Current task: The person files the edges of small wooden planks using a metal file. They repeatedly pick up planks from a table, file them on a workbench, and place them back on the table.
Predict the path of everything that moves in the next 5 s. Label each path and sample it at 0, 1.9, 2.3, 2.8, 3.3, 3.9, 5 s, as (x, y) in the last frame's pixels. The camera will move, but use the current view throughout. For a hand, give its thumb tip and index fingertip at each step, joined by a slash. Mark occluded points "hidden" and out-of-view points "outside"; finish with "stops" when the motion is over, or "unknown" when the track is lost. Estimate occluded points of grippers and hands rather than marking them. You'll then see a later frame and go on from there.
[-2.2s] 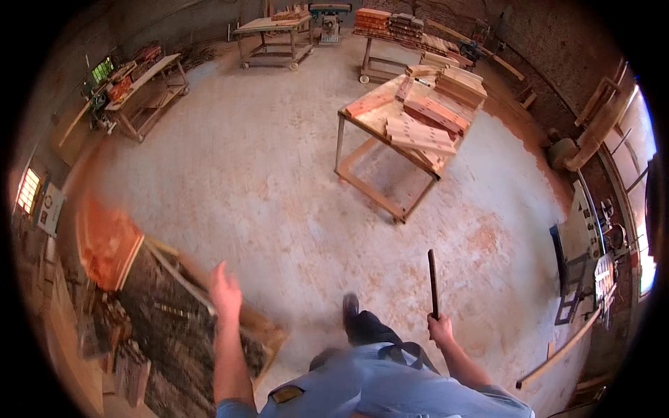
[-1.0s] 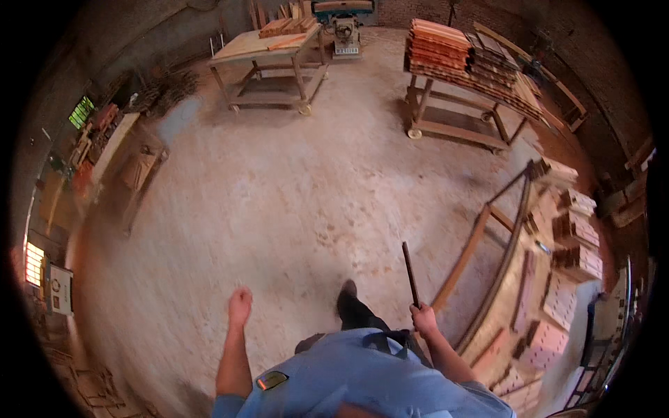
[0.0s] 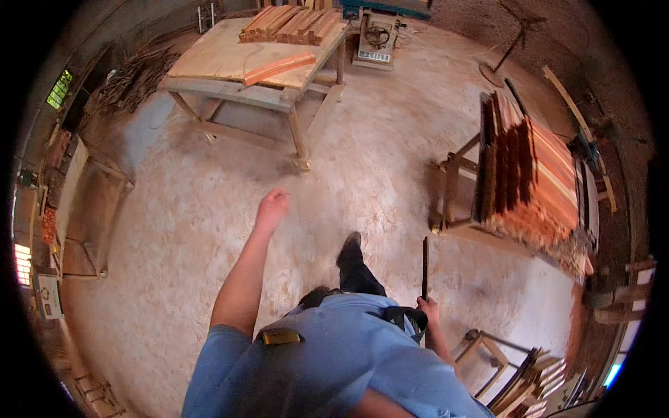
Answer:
long dark flat stick (file): (425, 274) (413, 24) (438, 22) (451, 16) (455, 17) (446, 12) (432, 9)
small orange wooden plank with holes: (282, 71) (370, 15) outside outside outside stops
left hand: (286, 196)/(288, 195) (330, 18)/(334, 17) (365, 3)/(369, 3) outside outside/(408, 2) (415, 4)/(415, 7) (414, 6)/(406, 7)
right hand: (419, 297)/(420, 304) (411, 34)/(405, 40) (431, 28)/(426, 32) (436, 23)/(435, 22) (444, 22)/(442, 18) (445, 16)/(443, 20) (433, 15)/(431, 16)

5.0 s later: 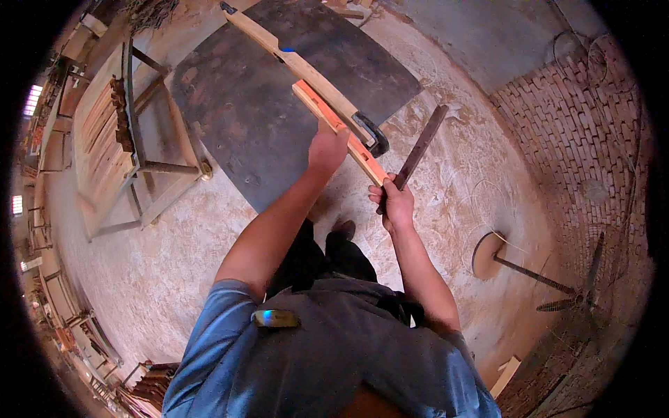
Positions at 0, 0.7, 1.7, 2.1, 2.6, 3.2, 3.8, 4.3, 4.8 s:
long dark flat stick (file): (415, 157) (405, 208) (392, 191) (387, 185) (383, 181) (378, 173) (364, 158) (347, 141) (328, 119)
small orange wooden plank with holes: (341, 132) (329, 118) (325, 108) (321, 101) (317, 99) (311, 93) (297, 81) (285, 70) (272, 59)
left hand: (345, 131)/(331, 119) (330, 116)/(310, 102) (325, 110)/(299, 99) (320, 106)/(294, 95) (316, 103)/(292, 92) (312, 96)/(288, 87) (299, 85)/(277, 76) (285, 75)/(267, 68) (271, 64)/(258, 59)
right hand: (387, 179)/(386, 177) (422, 248)/(422, 234) (416, 228)/(415, 216) (411, 221)/(411, 209) (409, 217)/(408, 206) (405, 209)/(404, 196) (389, 192)/(390, 179) (371, 173)/(373, 162) (351, 151)/(354, 141)

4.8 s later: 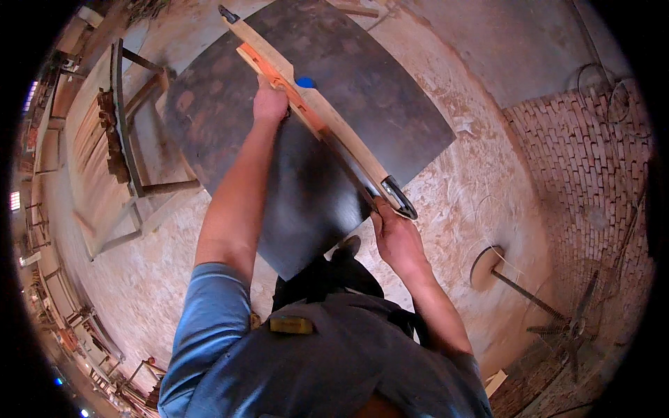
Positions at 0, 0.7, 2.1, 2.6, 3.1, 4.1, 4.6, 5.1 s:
long dark flat stick (file): (350, 173) (326, 145) (328, 196) (302, 236) (248, 256) (160, 232) (134, 201) (124, 207)
small orange wooden plank with holes: (282, 88) (262, 67) (136, 206) (138, 306) (125, 324) (106, 301) (95, 260) (90, 239)
left hand: (280, 87)/(264, 78) (261, 67)/(254, 62) (157, 219)/(157, 191) (157, 312)/(147, 286) (142, 329)/(132, 310) (112, 300)/(115, 294) (101, 260)/(105, 259) (98, 237)/(99, 242)
right hand: (375, 217)/(378, 200) (347, 183)/(352, 172) (356, 233)/(353, 230) (335, 260)/(339, 265) (277, 276)/(288, 283) (179, 243)/(188, 246) (147, 222)/(152, 229) (129, 231)/(134, 237)

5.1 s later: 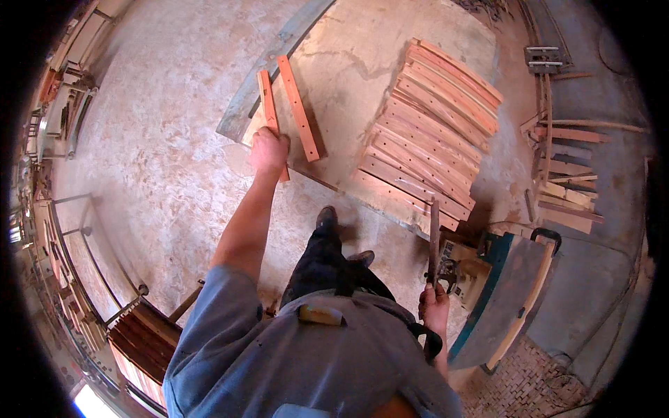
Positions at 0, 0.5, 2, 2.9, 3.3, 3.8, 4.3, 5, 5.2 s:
long dark flat stick (file): (434, 247) (432, 244) (438, 298) (470, 396) (487, 393) (470, 384) (483, 369) (458, 384) (460, 383)
small orange wooden plank with holes: (298, 109) (298, 109) (383, 199) (503, 331) (484, 371) (478, 371) (489, 351) (494, 355) (494, 355)
left hand: (284, 137)/(269, 136) (288, 161)/(275, 154) (375, 238)/(380, 218) (478, 322)/(497, 320) (477, 343)/(487, 345) (482, 357)/(488, 356) (490, 340)/(489, 331) stops
right hand: (429, 284)/(425, 291) (425, 282)/(423, 289) (426, 330)/(421, 332) (455, 389)/(451, 385) (472, 388)/(478, 383) (456, 385)/(456, 381) (471, 372)/(471, 367) (449, 401)/(450, 395) (451, 401)/(452, 395)

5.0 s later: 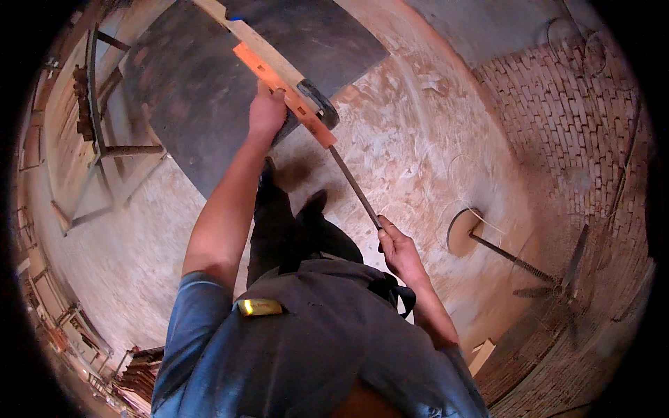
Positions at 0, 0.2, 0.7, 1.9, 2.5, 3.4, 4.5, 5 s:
long dark flat stick (file): (356, 190) (359, 187) (345, 166) (299, 115) (268, 81) (216, 45) (196, 158) (127, 193)
small orange wooden plank with holes: (285, 93) (286, 92) (270, 76) (235, 43) (215, 26) (186, 5) (78, 194) (62, 244)
left hand: (281, 89)/(272, 84) (281, 88)/(272, 84) (268, 74)/(258, 73) (235, 44)/(229, 46) (217, 28)/(216, 30) (201, 8)/(199, 17) (85, 208)/(80, 188) (68, 254)/(63, 242)
right hand: (380, 233)/(380, 218) (383, 229)/(383, 215) (370, 208)/(370, 196) (325, 150)/(327, 139) (288, 110)/(293, 103) (230, 64)/(239, 61) (221, 184)/(223, 175) (140, 207)/(144, 198)

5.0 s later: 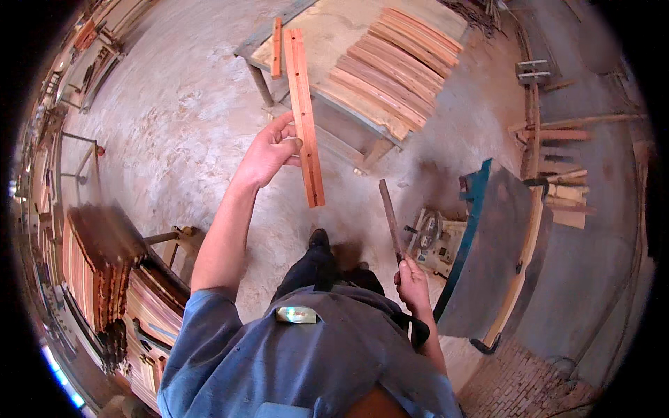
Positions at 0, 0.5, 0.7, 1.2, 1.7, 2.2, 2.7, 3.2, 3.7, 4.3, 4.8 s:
long dark flat stick (file): (393, 224) (379, 162) (385, 142) (384, 125) (367, 102) (371, 109) (373, 110) (378, 111) (377, 111) (403, 130) (406, 134)
small orange wooden plank with holes: (276, 47) (276, 47) (276, 47) (276, 47) (276, 47) (276, 47) (276, 47) (276, 47) (283, 46) (301, 39) hidden
small orange wooden plank with holes: (303, 117) (272, 73) (276, 59) (283, 38) (274, 24) (277, 27) (284, 29) (279, 58) (275, 59) (294, 38) (298, 35)
left hand: (299, 144)/(302, 115) (272, 92)/(274, 72) (276, 78)/(277, 59) (281, 52)/(284, 38) (270, 36)/(274, 25) (273, 36)/(278, 25) (277, 32)/(286, 28) (286, 62)/(280, 64) (287, 62)/(272, 56) (296, 48)/(293, 36) (302, 43)/(297, 34)
right hand: (402, 262)/(399, 252) (397, 197)/(392, 189) (407, 176)/(403, 169) (404, 156)/(399, 153) (385, 129)/(382, 128) (386, 134)/(382, 134) (387, 136)/(385, 135) (391, 138)/(389, 137) (385, 138)/(384, 137) (396, 153)/(398, 156) (398, 155)/(398, 157)

